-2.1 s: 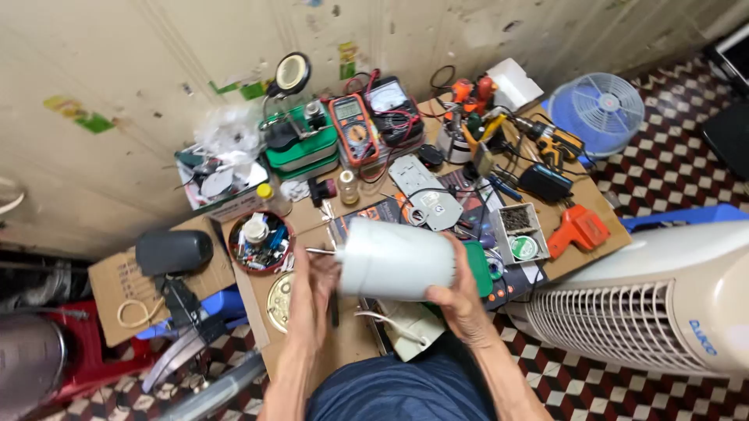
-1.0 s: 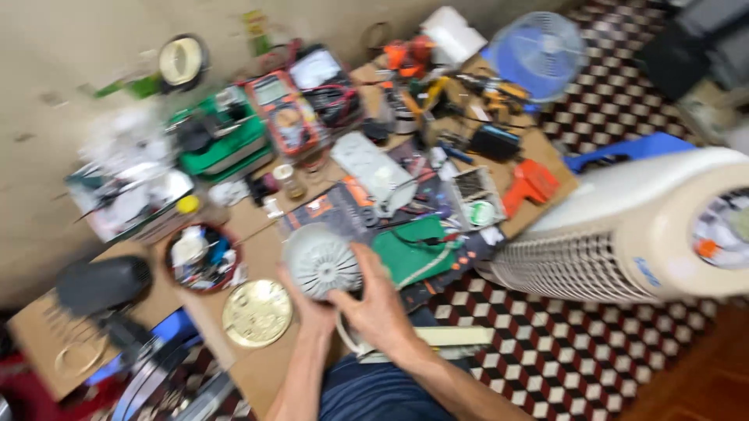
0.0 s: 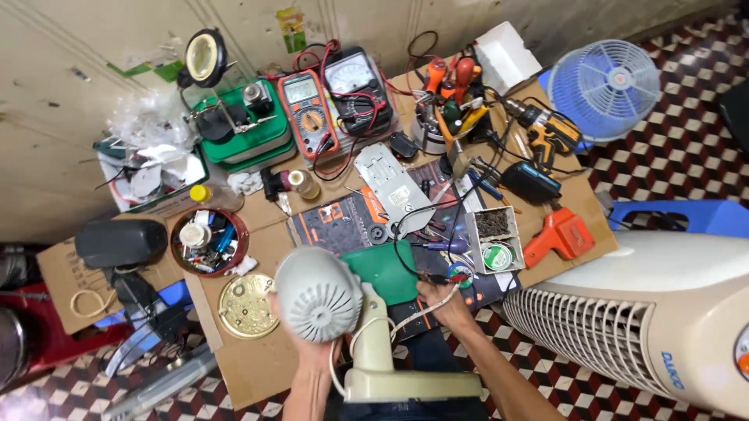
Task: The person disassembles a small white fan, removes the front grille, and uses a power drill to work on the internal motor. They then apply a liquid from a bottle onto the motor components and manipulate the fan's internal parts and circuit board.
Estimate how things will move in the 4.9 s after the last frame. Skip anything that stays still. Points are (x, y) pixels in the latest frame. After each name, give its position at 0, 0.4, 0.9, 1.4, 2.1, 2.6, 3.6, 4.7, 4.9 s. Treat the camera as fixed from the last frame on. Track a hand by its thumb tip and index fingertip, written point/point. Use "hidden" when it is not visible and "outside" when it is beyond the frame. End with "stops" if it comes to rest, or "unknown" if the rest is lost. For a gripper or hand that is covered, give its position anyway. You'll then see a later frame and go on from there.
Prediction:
white fan body with motor: (372, 341) (394, 319) (384, 315) (378, 311) (389, 305) (383, 293) (374, 283) (381, 315) (381, 321)
light grey vented motor cover: (317, 295) (345, 271) (331, 272) (325, 266) (332, 271) (327, 274) (320, 271) (332, 286) (332, 281)
yellow and black cordless drill: (548, 133) (548, 133) (548, 133) (548, 133) (548, 133) (548, 133) (548, 133) (623, 156) (661, 250)
black power cord: (506, 150) (506, 150) (506, 150) (506, 150) (506, 150) (549, 160) outside (452, 15) (452, 15)
left hand: (270, 292)/(318, 265) (300, 281)/(329, 259) (290, 281)/(325, 259) (286, 280)/(309, 274) (361, 296)/(308, 252) (353, 293)/(300, 261) (346, 288)/(296, 262) (358, 321)/(302, 276) (358, 315)/(309, 263)
right hand: (421, 285)/(423, 289) (412, 311)/(403, 298) (378, 323)/(387, 278) (376, 316)/(382, 272) (528, 244)/(523, 248) (549, 168)/(545, 159) outside (599, 180)/(617, 167) (667, 237)/(654, 215)

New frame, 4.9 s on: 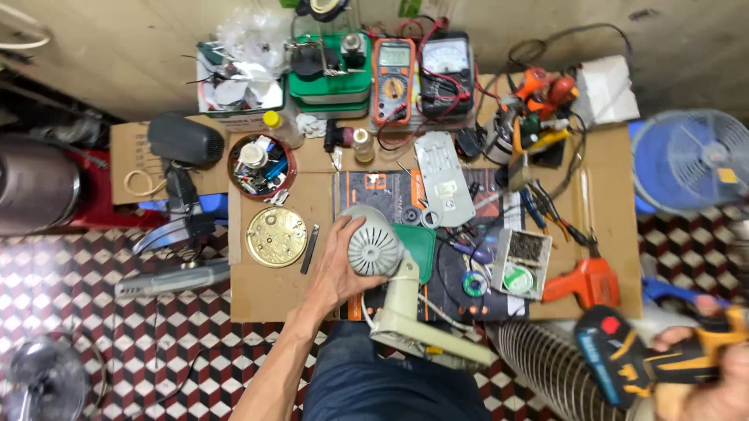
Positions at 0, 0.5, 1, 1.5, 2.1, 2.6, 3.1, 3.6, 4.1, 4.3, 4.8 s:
white fan body with motor: (400, 298) (398, 298) (396, 298) (393, 295) (393, 295) (394, 293) (394, 290) (405, 280) (404, 278) (404, 291) (419, 306)
light grey vented motor cover: (371, 243) (377, 237) (377, 238) (376, 240) (373, 240) (375, 239) (373, 238) (370, 234) (372, 237) (373, 239) (349, 256)
yellow and black cordless drill: (708, 351) (486, 358) (470, 323) (462, 308) (454, 306) (471, 304) (560, 283) (550, 241) stops
left hand: (381, 284)/(358, 219) (388, 273)/(368, 205) (385, 274)/(369, 209) (386, 276)/(372, 213) (382, 274)/(370, 212) (383, 272)/(370, 214) (382, 271)/(366, 212) (379, 271)/(362, 212) (384, 273)/(366, 214) (384, 277)/(365, 217) (367, 299)/(331, 228)
right hand: (721, 342)/(715, 316) (447, 357)/(459, 342) (434, 334)/(453, 307) (430, 342)/(436, 311) (415, 327)/(424, 298) (434, 330)/(439, 303) (521, 301)/(512, 290) (532, 245)/(520, 241) (491, 267)/(518, 255) (393, 282)/(419, 245) (403, 285)/(418, 262)

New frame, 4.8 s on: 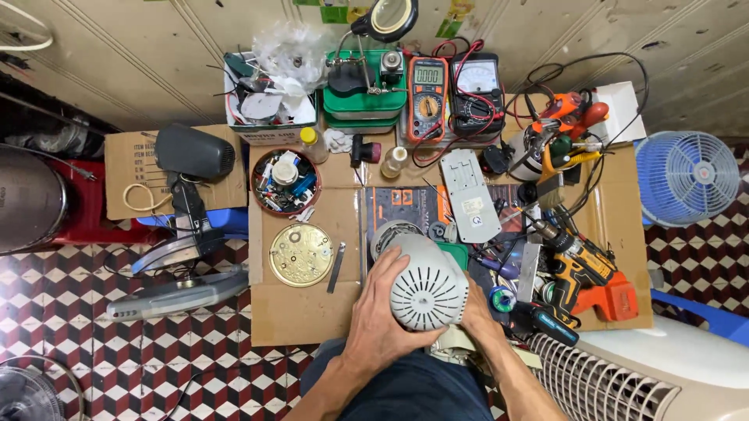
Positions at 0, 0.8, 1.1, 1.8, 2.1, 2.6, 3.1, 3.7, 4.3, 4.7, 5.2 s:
white fan body with motor: (454, 322) (429, 283) (429, 284) (425, 274) (424, 271) (434, 278) stops
light grey vented motor cover: (425, 287) (294, 264) (343, 216) (338, 196) stops
left hand: (441, 329)/(404, 257) (318, 287)/(256, 254) (363, 239)/(312, 197) (350, 216)/(292, 180) (373, 259)/(350, 230) (420, 293)/(393, 235) (422, 286)/(396, 231) (400, 247)/(401, 230) (414, 247)/(410, 233) (416, 239)/(412, 231) (333, 259)/(339, 256)
right hand: (436, 301)/(447, 277) (423, 301)/(437, 277) (424, 300)/(438, 279) (425, 293)/(433, 256) (424, 291)/(436, 257) (426, 291)/(437, 254) (429, 289)/(441, 256) (430, 291)/(441, 265) (431, 291)/(442, 266) (430, 292)/(445, 267) (429, 297)/(443, 279)

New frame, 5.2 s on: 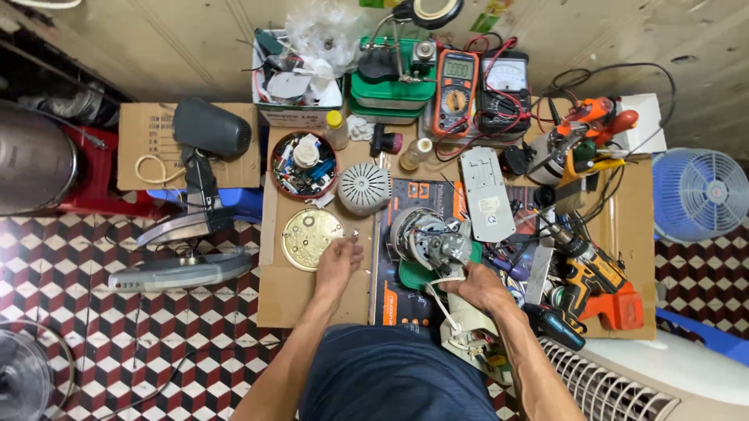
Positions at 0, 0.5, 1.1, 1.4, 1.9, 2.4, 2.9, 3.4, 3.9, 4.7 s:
white fan body with motor: (452, 271) (462, 284) (461, 280) (457, 278) (457, 273) (455, 271) (457, 278) (456, 272) (459, 271) (464, 270)
clear oil bottle with white cap: (415, 154) (415, 154) (415, 154) (415, 154) (416, 149) (411, 146) (412, 202) (363, 212) (336, 218) (330, 222)
left hand: (348, 243)/(354, 240) (376, 274)/(382, 272) (384, 255)/(384, 249) (396, 192)/(398, 184) (400, 127)/(424, 155) (401, 135)/(415, 144) (425, 215)/(395, 187) (363, 207)/(354, 205) (335, 212)/(330, 213) (330, 218)/(328, 214)
right hand: (443, 287)/(457, 271) (450, 295)/(461, 280) (448, 294)/(461, 291) (446, 289)/(460, 278) (449, 281)/(462, 261) (445, 279)/(466, 256) (450, 288)/(462, 256) (448, 286)/(464, 255) (448, 286)/(460, 263) (449, 285)/(458, 278)

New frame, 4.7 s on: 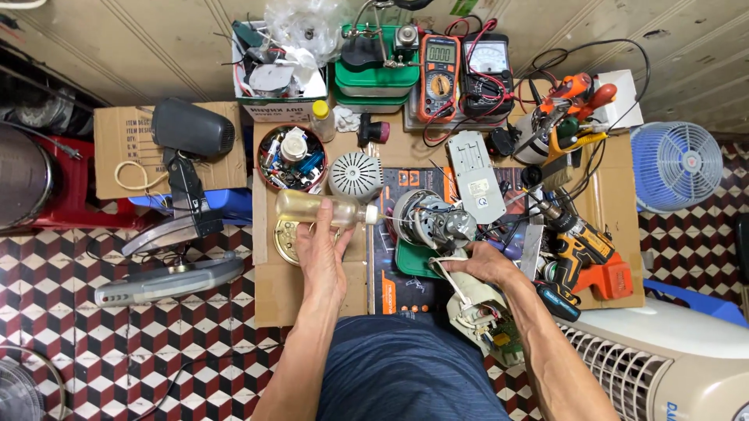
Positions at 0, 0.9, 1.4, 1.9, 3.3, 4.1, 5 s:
white fan body with motor: (456, 253) (470, 256) (471, 254) (466, 259) (448, 265) (446, 272) (441, 262)
clear oil bottle with white cap: (324, 209) (319, 208) (316, 200) (317, 200) (329, 189) (335, 185) (392, 197)
left hand: (324, 205)/(322, 204) (327, 206)/(317, 202) (325, 199)/(317, 196) (324, 199)/(316, 193) (336, 189)/(321, 189) (340, 188)/(324, 187) (410, 207)/(370, 182)
right hand: (443, 268)/(450, 261) (453, 267)/(464, 268) (450, 269)/(467, 254) (448, 274)/(453, 265) (436, 274)/(449, 258) (440, 280)/(452, 260) (433, 273)/(447, 242)

